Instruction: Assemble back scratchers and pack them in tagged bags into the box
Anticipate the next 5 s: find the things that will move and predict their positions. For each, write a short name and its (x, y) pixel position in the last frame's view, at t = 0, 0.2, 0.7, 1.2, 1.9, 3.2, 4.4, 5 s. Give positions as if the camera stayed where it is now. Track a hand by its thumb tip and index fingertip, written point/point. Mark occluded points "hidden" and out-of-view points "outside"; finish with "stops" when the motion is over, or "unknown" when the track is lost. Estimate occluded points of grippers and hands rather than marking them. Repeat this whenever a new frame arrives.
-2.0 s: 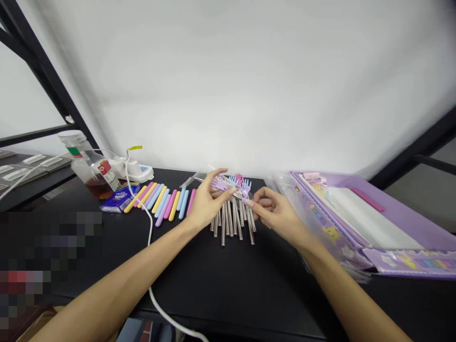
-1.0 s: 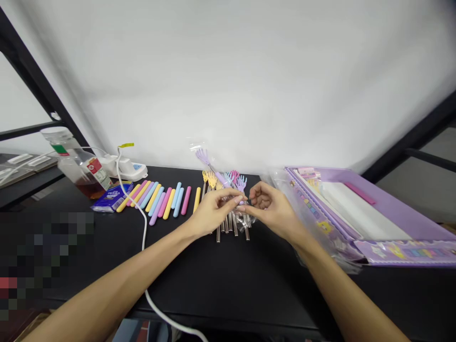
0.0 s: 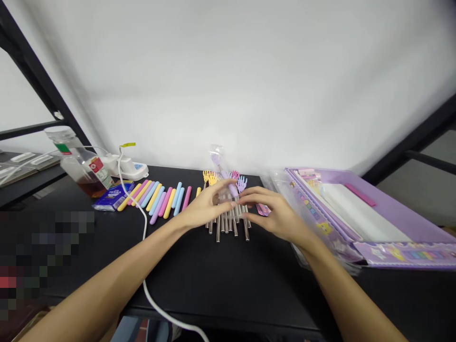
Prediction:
purple back scratcher: (227, 177) (225, 169) (226, 181) (229, 200) (234, 240) (235, 246) (236, 256) (235, 257)
clear plastic sleeve bag: (227, 177) (225, 171) (224, 181) (227, 196) (235, 248) (237, 256) (237, 264) (234, 264)
pink label tag: hidden hidden hidden hidden (262, 202) (262, 203) (249, 191) (254, 176)
left hand: (237, 202)/(240, 180) (225, 178)/(242, 179) (236, 191)/(234, 182) (223, 176)/(224, 168) (236, 201)/(228, 189) (239, 208)/(239, 180) (241, 216)/(236, 169) (244, 218)/(241, 184)
right hand: (242, 215)/(237, 206) (243, 209)/(243, 208) (238, 206)/(246, 209) (239, 222)/(248, 210) (261, 201)/(264, 199) (261, 203)/(264, 195) (246, 194)/(245, 193) (250, 177)/(255, 176)

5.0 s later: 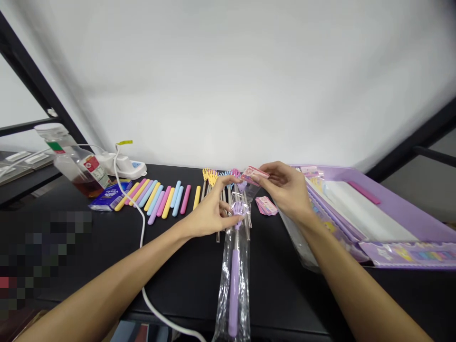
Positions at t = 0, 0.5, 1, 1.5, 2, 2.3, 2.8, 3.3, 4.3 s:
purple back scratcher: (236, 258) (233, 265) (234, 263) (234, 261) (234, 262) (231, 258) (232, 252) (240, 227) (335, 219)
clear plastic sleeve bag: (235, 266) (233, 269) (232, 268) (233, 267) (233, 268) (229, 263) (231, 259) (241, 231) (335, 219)
pink label tag: (255, 175) (262, 178) (261, 180) (257, 183) (253, 186) (254, 189) (249, 183) (230, 156) (324, 171)
left hand: (245, 218)/(242, 183) (246, 222)/(255, 194) (245, 222)/(255, 193) (245, 222)/(253, 192) (245, 222)/(254, 191) (247, 218)/(251, 194) (246, 211)/(238, 194) (239, 185)/(223, 180) (342, 208)/(338, 208)
right hand: (251, 176)/(257, 174) (260, 177)/(260, 176) (259, 179)/(262, 177) (253, 184)/(253, 179) (254, 183)/(253, 185) (253, 185)/(258, 182) (259, 181)/(259, 182) (245, 196)/(258, 197) (345, 213)/(343, 209)

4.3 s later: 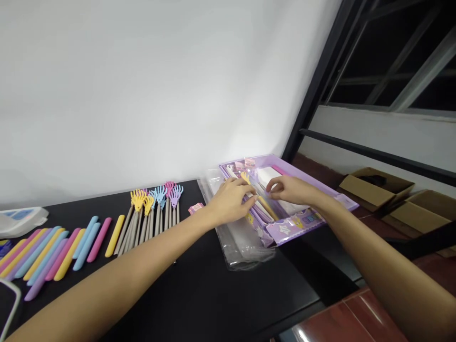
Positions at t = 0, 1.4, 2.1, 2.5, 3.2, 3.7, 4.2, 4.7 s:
telescopic metal rod with blue claw: hidden hidden (178, 211) (170, 210) (161, 217) (160, 204) (183, 190) (184, 194)
blue handle grip: (87, 246) (87, 246) (87, 246) hidden hidden (117, 210) (136, 214) (131, 218)
left hand: (256, 198)/(257, 197) (137, 216)/(145, 217) (156, 234)/(158, 238) (103, 220)/(112, 222) (93, 235)/(104, 224) (115, 219)/(118, 216) (132, 220)/(142, 213) (130, 220)/(139, 213)
right hand: (268, 197)/(267, 194) (184, 215)/(180, 213) (178, 215)/(179, 205) (169, 214)/(170, 198) (161, 226)/(160, 195) (152, 209)/(159, 190) (173, 169)/(179, 189) (174, 176)/(176, 202)

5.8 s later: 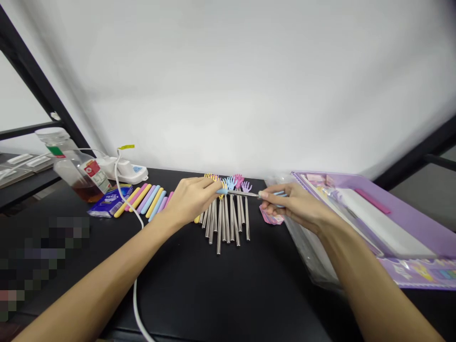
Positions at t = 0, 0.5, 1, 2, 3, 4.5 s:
telescopic metal rod with blue claw: (256, 195) (254, 197) (247, 200) (250, 192) (313, 178) (242, 194)
blue handle grip: (219, 192) (222, 197) (213, 203) hidden (174, 183) (179, 193)
left hand: (220, 191)/(218, 192) (227, 200)/(222, 201) (230, 205)/(224, 215) (236, 198)/(232, 194) (209, 183)/(215, 181) (218, 193)/(218, 195)
right hand: (256, 198)/(262, 201) (253, 196)/(251, 199) (249, 202)/(246, 202) (246, 195)/(246, 194) (385, 162)/(360, 174) (245, 188)/(249, 198)

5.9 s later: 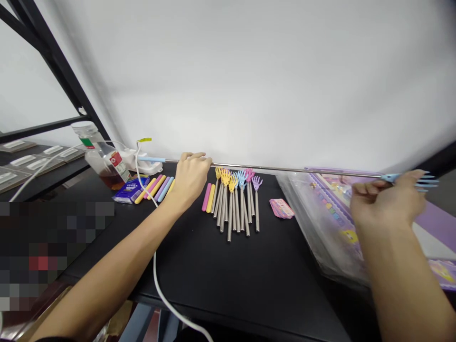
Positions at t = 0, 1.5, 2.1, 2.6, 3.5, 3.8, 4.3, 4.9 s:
telescopic metal rod with blue claw: (306, 171) (286, 170) (301, 170) (259, 182) (260, 161) (261, 175) (264, 181) (253, 150)
blue handle grip: (157, 160) (178, 173) (172, 162) (183, 180) (234, 182) (237, 190) (239, 192) (243, 200)
clear plastic sleeve bag: hidden hidden hidden hidden hidden (313, 220) (312, 219) (274, 204)
left hand: (209, 165)/(212, 168) (222, 171)/(226, 169) (215, 166)/(218, 169) (234, 179)/(234, 183) (237, 181)/(239, 172) (241, 190)/(242, 184) (243, 193)/(242, 187) (250, 173)/(265, 183)
right hand: (408, 169)/(393, 178) (355, 151)/(341, 174) (397, 163)/(381, 177) (269, 172)/(268, 193) (318, 158)/(308, 157) (310, 195)/(309, 187) (317, 199)/(308, 190) (255, 192)/(248, 189)

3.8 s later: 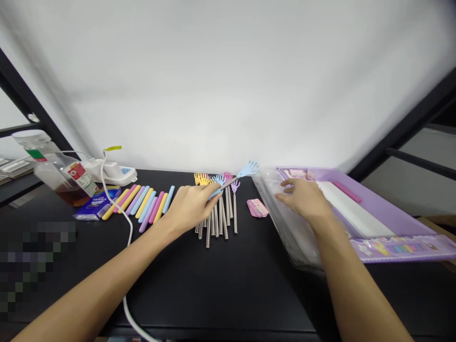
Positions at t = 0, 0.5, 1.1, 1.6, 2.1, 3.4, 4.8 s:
telescopic metal rod with blue claw: (235, 179) (238, 183) (223, 155) (244, 147) (227, 183) (237, 200) (204, 180)
blue handle grip: (213, 195) (215, 196) (217, 204) (243, 194) (256, 196) (267, 202) (234, 220)
clear plastic sleeve bag: (285, 217) (284, 215) (246, 206) (213, 186) (205, 179) (205, 185) (211, 189)
left hand: (217, 194)/(218, 188) (219, 197)/(219, 191) (222, 178)/(237, 186) (211, 174)/(206, 165) (202, 171)/(193, 158) (203, 169)/(189, 158) (231, 195)/(227, 173)
right hand: (281, 193)/(280, 186) (287, 196)/(279, 189) (229, 196)/(221, 193) (236, 185)/(233, 191) (250, 197)/(250, 200) (261, 205)/(258, 206) (228, 200)/(243, 199)

